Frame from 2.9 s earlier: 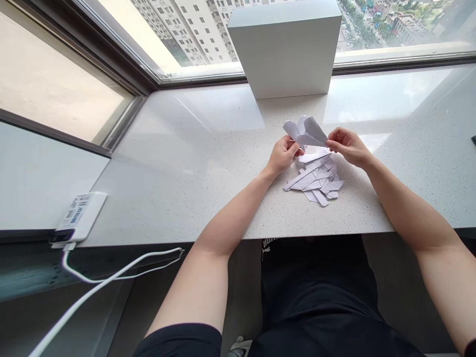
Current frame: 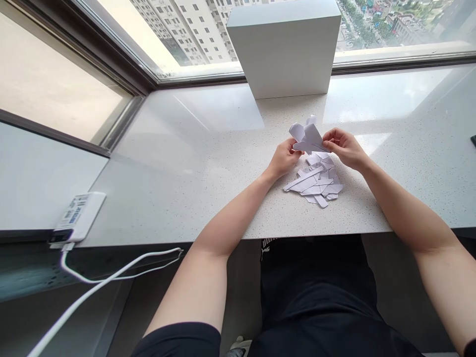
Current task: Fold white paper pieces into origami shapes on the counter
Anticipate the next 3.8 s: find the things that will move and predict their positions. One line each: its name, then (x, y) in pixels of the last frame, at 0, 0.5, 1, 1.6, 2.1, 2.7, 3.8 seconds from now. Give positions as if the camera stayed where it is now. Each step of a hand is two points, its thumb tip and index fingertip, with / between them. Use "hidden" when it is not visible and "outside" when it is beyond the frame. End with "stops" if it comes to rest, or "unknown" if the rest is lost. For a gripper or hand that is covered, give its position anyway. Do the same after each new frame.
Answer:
bunch of folded white paper petals: (300, 130) (309, 134) (310, 134) (310, 135) (313, 141) stops
right hand: (317, 144)/(322, 143) (315, 142)/(322, 144) (313, 143)/(321, 146) (310, 146)/(320, 148) (311, 147)/(309, 148) (312, 148)/(310, 149) (313, 152)/(311, 154)

